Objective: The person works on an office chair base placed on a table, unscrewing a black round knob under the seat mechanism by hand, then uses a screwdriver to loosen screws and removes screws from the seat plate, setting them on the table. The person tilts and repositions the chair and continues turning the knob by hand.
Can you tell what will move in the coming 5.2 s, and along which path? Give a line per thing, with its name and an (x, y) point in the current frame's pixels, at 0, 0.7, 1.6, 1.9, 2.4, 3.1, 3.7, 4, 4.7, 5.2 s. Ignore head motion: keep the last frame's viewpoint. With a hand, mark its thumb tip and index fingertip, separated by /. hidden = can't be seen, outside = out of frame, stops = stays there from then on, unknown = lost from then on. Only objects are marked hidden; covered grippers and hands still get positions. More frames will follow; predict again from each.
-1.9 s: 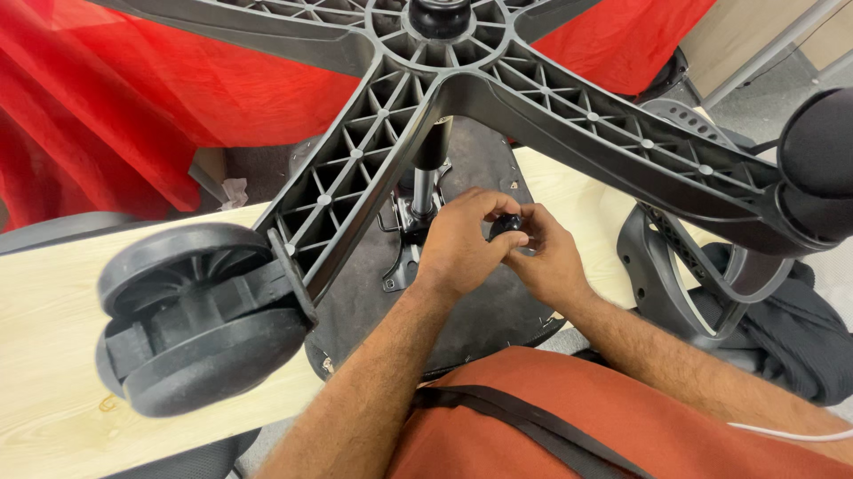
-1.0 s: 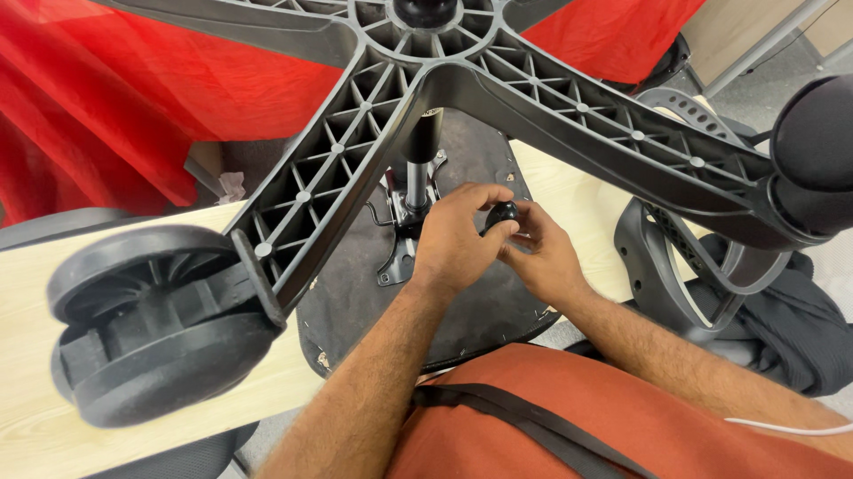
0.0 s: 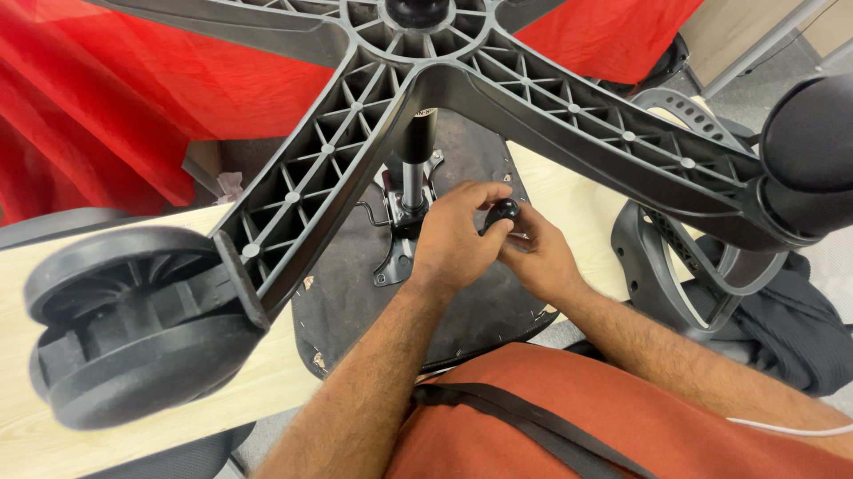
left hand: (507, 223)/(506, 194) (510, 226)/(506, 180) (522, 231)/(505, 190) (506, 223)/(513, 180) (511, 225)/(509, 197) (511, 225)/(518, 182) (517, 234)/(511, 203) (514, 236)/(511, 196) (521, 234)/(506, 212) (516, 229)/(516, 183)
right hand: (492, 241)/(495, 211) (492, 237)/(487, 215) (494, 237)/(502, 215) (497, 234)/(493, 211) (488, 245)/(493, 210) (496, 242)/(491, 223) stops

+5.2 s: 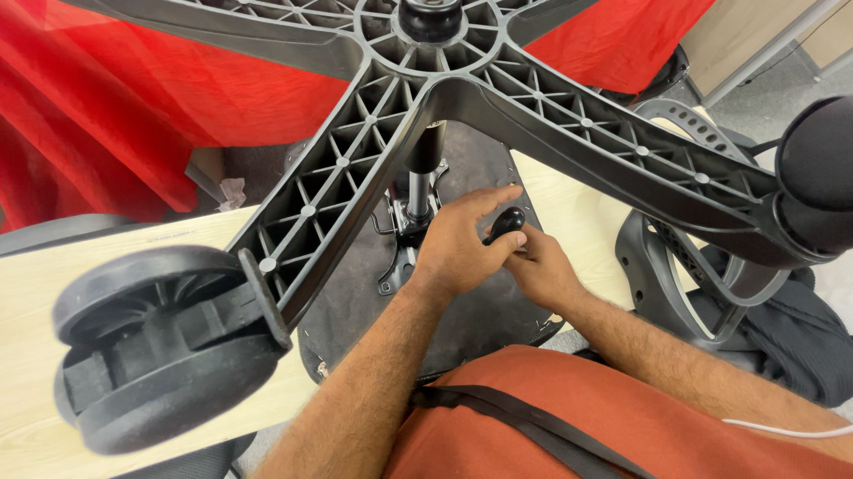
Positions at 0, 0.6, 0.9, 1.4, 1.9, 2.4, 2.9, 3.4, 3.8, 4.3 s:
left hand: (519, 235)/(520, 190) (523, 247)/(507, 219) (531, 254)/(509, 197) (516, 238)/(525, 208) (523, 250)/(509, 219) (510, 240)/(525, 206) (518, 244)/(510, 212) (511, 243)/(526, 198) (508, 240)/(513, 207) (517, 248)/(509, 212)

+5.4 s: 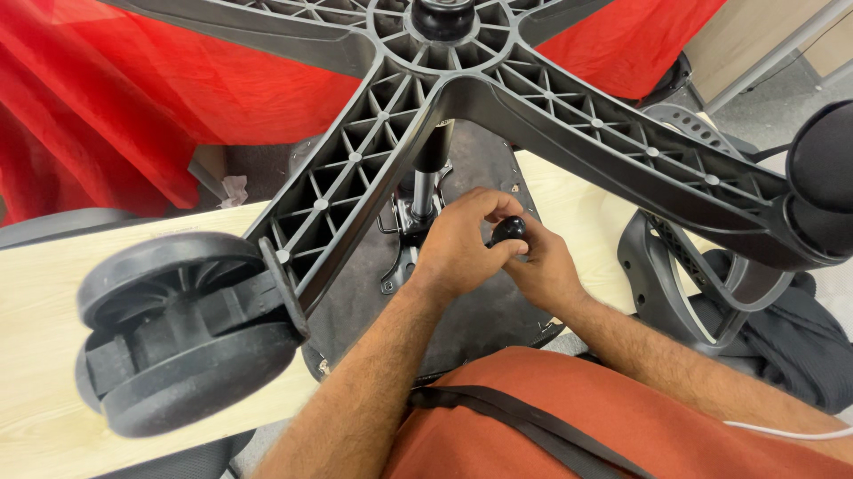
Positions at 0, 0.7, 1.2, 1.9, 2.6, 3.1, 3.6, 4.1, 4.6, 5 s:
left hand: (524, 247)/(516, 212) (514, 237)/(523, 206) (518, 245)/(512, 211) (490, 257)/(502, 225) (511, 259)/(488, 217) (496, 253)/(502, 230) (510, 259)/(494, 219) (500, 254)/(509, 229) (514, 259)/(497, 223) (505, 253)/(509, 228)
right hand: (495, 250)/(497, 226) (495, 254)/(494, 222) (498, 249)/(500, 232) (493, 256)/(496, 231) (499, 244)/(510, 211) (497, 251)/(514, 203) (502, 243)/(511, 217) (504, 247)/(514, 207) (503, 243)/(512, 216) (510, 245)/(508, 209)

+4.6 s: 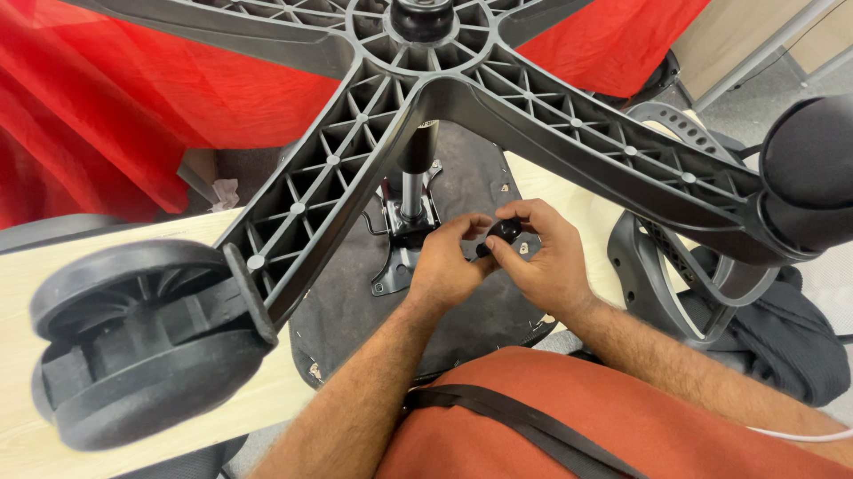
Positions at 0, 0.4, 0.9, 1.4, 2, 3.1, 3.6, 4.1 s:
left hand: (504, 259)/(488, 223) (495, 253)/(500, 228) (499, 252)/(493, 232) (488, 252)/(496, 227) (498, 254)/(493, 232) stops

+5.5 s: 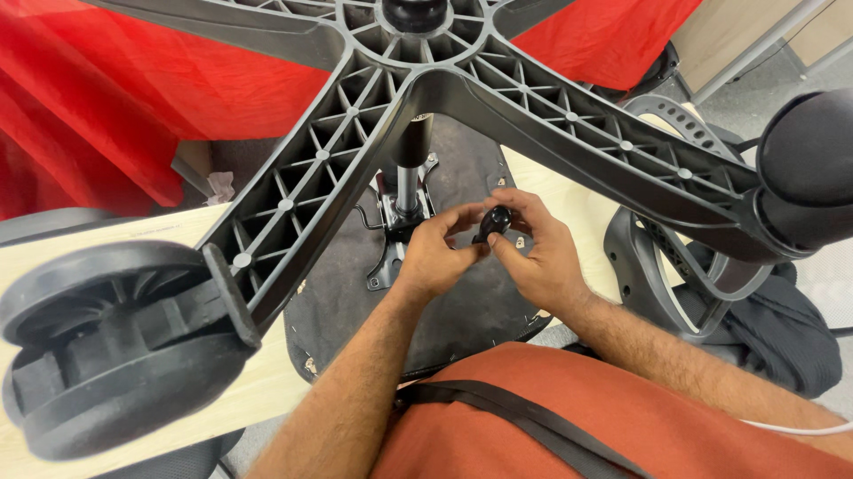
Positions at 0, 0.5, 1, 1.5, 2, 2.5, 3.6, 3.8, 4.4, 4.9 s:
black-handled screwdriver: (490, 224) (481, 224) (494, 219) (493, 217) (496, 228) (507, 234) (526, 243) (529, 243) (533, 252) (534, 265)
left hand: (489, 249)/(487, 210) (483, 210)/(494, 186) (509, 227)/(509, 204) (503, 226)/(506, 199) (517, 245)/(510, 217) (455, 261)/(458, 229) (450, 280)/(448, 277) (439, 278)/(441, 274) (332, 295)/(339, 299) (246, 314)/(240, 326)
right hand: (494, 238)/(497, 196) (492, 237)/(505, 196) (486, 240)/(497, 213) (487, 250)/(495, 216) (484, 250)/(489, 222) (494, 249)/(501, 239) (517, 253)/(518, 245) (525, 248)/(526, 242) (533, 253)/(531, 256) (538, 260)/(534, 270)

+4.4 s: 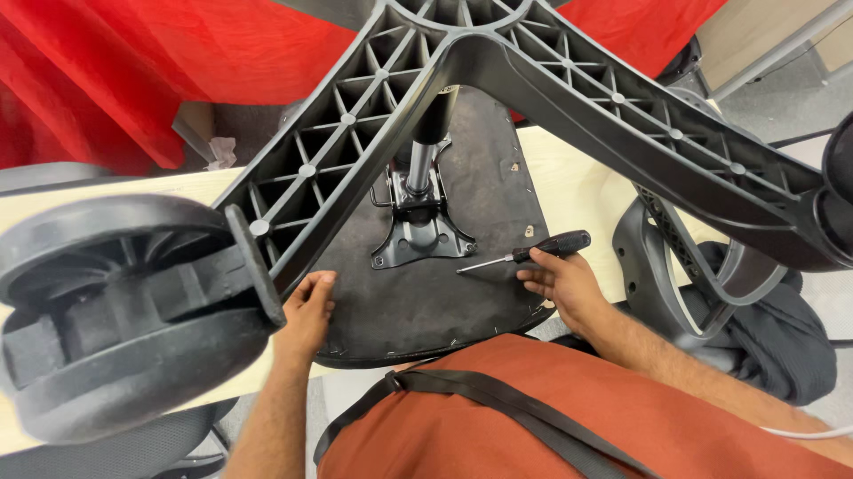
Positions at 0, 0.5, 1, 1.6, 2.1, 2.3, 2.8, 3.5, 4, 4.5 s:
black-handled screwdriver: (536, 250) (535, 263) (536, 262) (538, 262) (540, 262) (540, 261) (540, 260) (541, 262) (543, 261) (540, 268)
left hand: (329, 278)/(335, 283) (238, 291)/(232, 303) (227, 298)/(218, 309) (196, 296)/(181, 307) (239, 326)/(222, 336) (230, 315)/(213, 324) (214, 299)/(197, 308) (149, 316)/(125, 316) (161, 334)/(133, 340) (297, 275)/(278, 280)

